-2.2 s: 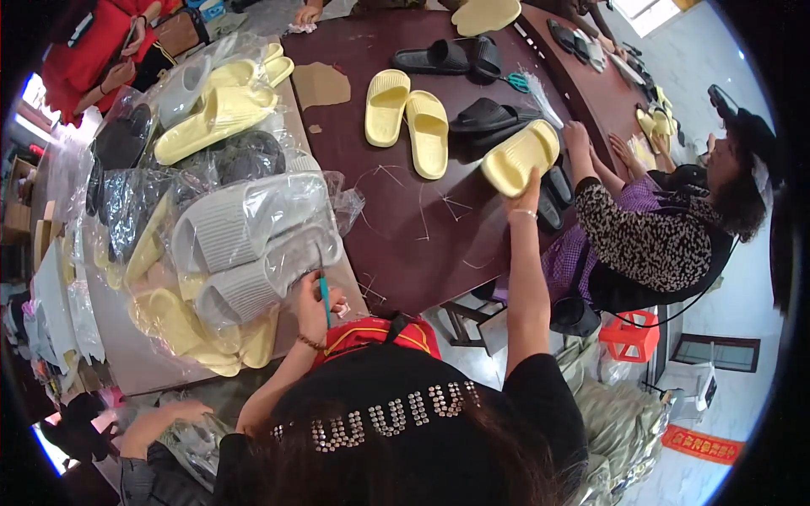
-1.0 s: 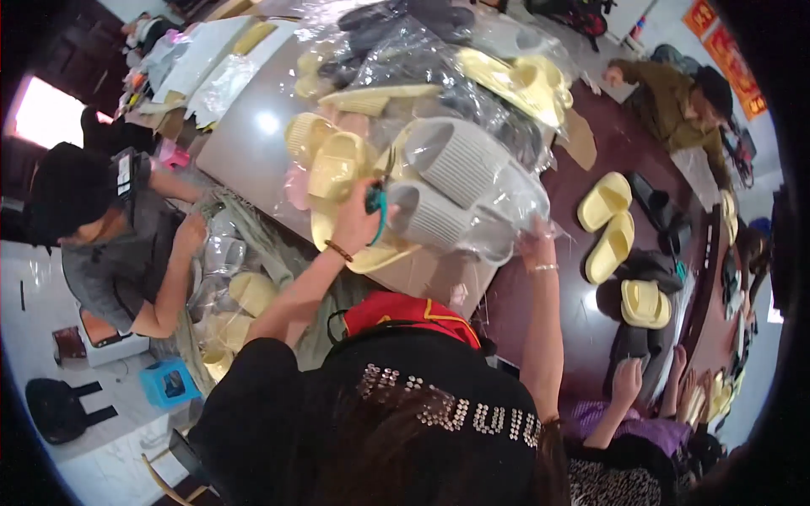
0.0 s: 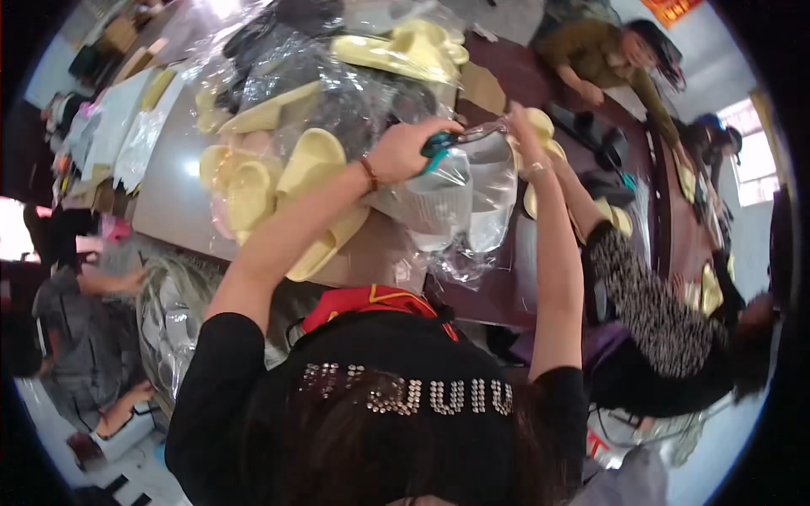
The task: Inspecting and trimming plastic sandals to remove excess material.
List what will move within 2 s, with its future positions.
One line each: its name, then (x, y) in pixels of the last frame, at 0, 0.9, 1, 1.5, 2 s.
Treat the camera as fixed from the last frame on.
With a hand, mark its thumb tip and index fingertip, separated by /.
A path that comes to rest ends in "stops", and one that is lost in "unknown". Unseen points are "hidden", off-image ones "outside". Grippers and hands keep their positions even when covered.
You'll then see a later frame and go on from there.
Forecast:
teal-handled scissors: (445, 142) (480, 102) (465, 80) (446, 48) (335, 56)
light grey ribbed sandal: (433, 202) (459, 173) (453, 167) (443, 145) (399, 136)
light grey ribbed sandal: (487, 183) (518, 175) (525, 168) (489, 139) (456, 117)
clear plastic bag: (456, 205) (486, 182) (487, 174) (462, 156) (431, 142)
left hand: (447, 166)/(455, 134) (469, 129)/(482, 91) (479, 107)/(496, 71) (476, 52)/(477, 21) (354, 59)/(349, 42)
right hand: (517, 122)/(510, 119) (545, 126)/(546, 120) (566, 113)/(566, 106) (583, 133)/(564, 129) (454, 200)/(458, 194)

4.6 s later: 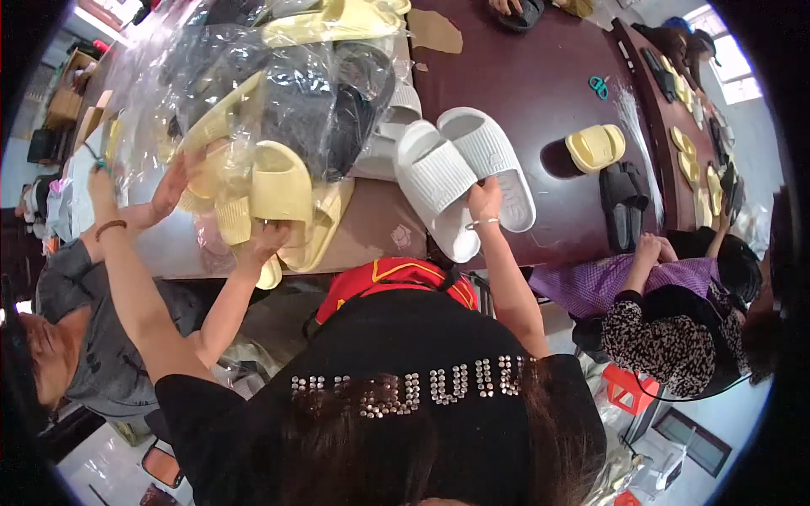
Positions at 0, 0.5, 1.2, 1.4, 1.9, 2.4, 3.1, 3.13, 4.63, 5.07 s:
teal-handled scissors: (99, 162) (404, 118) (428, 151) (415, 168) (406, 228) (412, 238) (409, 230) (409, 231) (409, 214) (415, 226)
light grey ribbed sandal: (437, 187) (441, 186) (456, 181) (468, 175) (446, 185) (427, 181) (429, 183) (429, 183) (437, 195) (436, 203)
light grey ribbed sandal: (491, 164) (494, 184) (507, 171) (530, 170) (492, 199) (482, 199) (482, 197) (482, 197) (501, 179) (499, 187)
clear plastic bag: (177, 133) (140, 150) hidden hidden hidden hidden hidden hidden hidden hidden
left hand: (109, 159)/(105, 152) (422, 133)/(423, 100) (441, 162)/(427, 136) (436, 170)/(429, 150) (419, 238)/(426, 215) (410, 245)/(413, 225) (409, 239)/(412, 221) (409, 240)/(412, 221) (419, 213)/(431, 198) (424, 225)/(442, 212)
right hand: (469, 182)/(473, 176) (496, 198)/(494, 188) (476, 171)/(481, 166) (497, 178)/(507, 168) (472, 185)/(480, 178) (451, 212)/(458, 197) (441, 197)/(459, 186) (443, 192)/(461, 182) (456, 208)/(470, 188) (458, 219)/(475, 198)

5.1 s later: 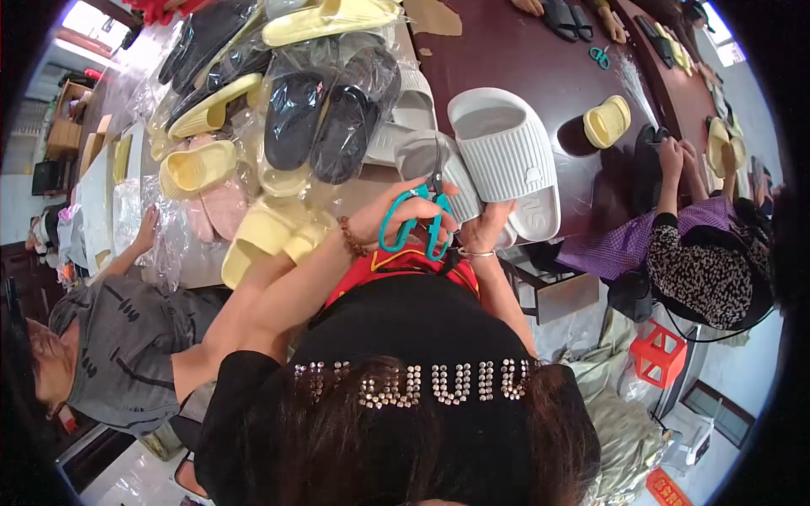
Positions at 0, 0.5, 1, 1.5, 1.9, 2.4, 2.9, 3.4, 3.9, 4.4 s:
teal-handled scissors: (425, 206) (409, 207) (389, 212) (392, 215) (413, 190) (419, 209) (426, 228) (426, 229) (424, 198) (380, 181)
light grey ribbed sandal: (445, 183) (453, 182) (446, 187) (462, 174) (452, 168) (444, 171) stops
light grey ribbed sandal: (505, 161) (503, 173) (495, 170) (513, 155) (527, 188) (516, 187) (500, 187) stops
left hand: (434, 204)/(451, 191) (419, 209)/(433, 191) (398, 217)/(408, 199) (405, 215)/(415, 196) (424, 197)/(428, 178) (435, 206)/(436, 190) (430, 238)/(437, 224) (430, 239)/(440, 229) (439, 200)/(445, 191) (398, 184)/(408, 166)
right hand: (469, 198)/(483, 176) (472, 186)/(481, 175) (476, 194)/(488, 182) (493, 167)/(494, 163) (474, 172)/(483, 168) (474, 192)/(480, 178) (459, 198)/(465, 191) (476, 218)/(476, 212) (463, 233)/(463, 225) (370, 256)/(368, 248)

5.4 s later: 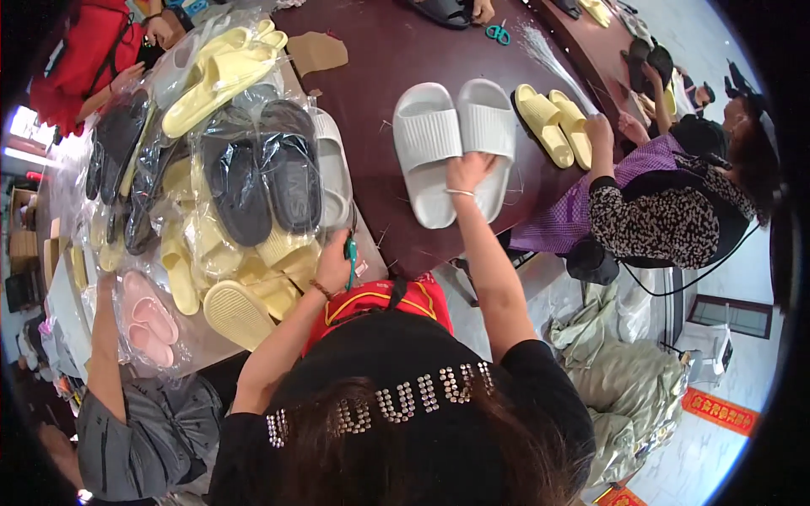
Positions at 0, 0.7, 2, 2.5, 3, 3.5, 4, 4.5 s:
teal-handled scissors: (351, 250) (352, 180) (311, 164) (371, 185) (376, 155) (396, 189) (392, 192) (353, 197)
light grey ribbed sandal: (429, 152) (384, 218) (391, 180) (404, 225) hidden hidden hidden (375, 220)
light grey ribbed sandal: (486, 143) (434, 152) (482, 148) (502, 162) (401, 230) (412, 272) (416, 272) (427, 260)
left hand: (359, 251)/(350, 227) (357, 197)/(351, 170) (327, 170)/(314, 147) (374, 192)/(369, 166) (378, 166)/(371, 141) (390, 197)/(392, 173) (387, 202)/(388, 176) (342, 202)/(372, 180)
right hand: (453, 155)/(467, 138) (403, 192)/(420, 164) (496, 177)/(513, 154) (526, 193)/(533, 165) (440, 251)/(440, 229) (423, 210)/(429, 199) (427, 215)/(423, 203) (443, 200)/(435, 183)

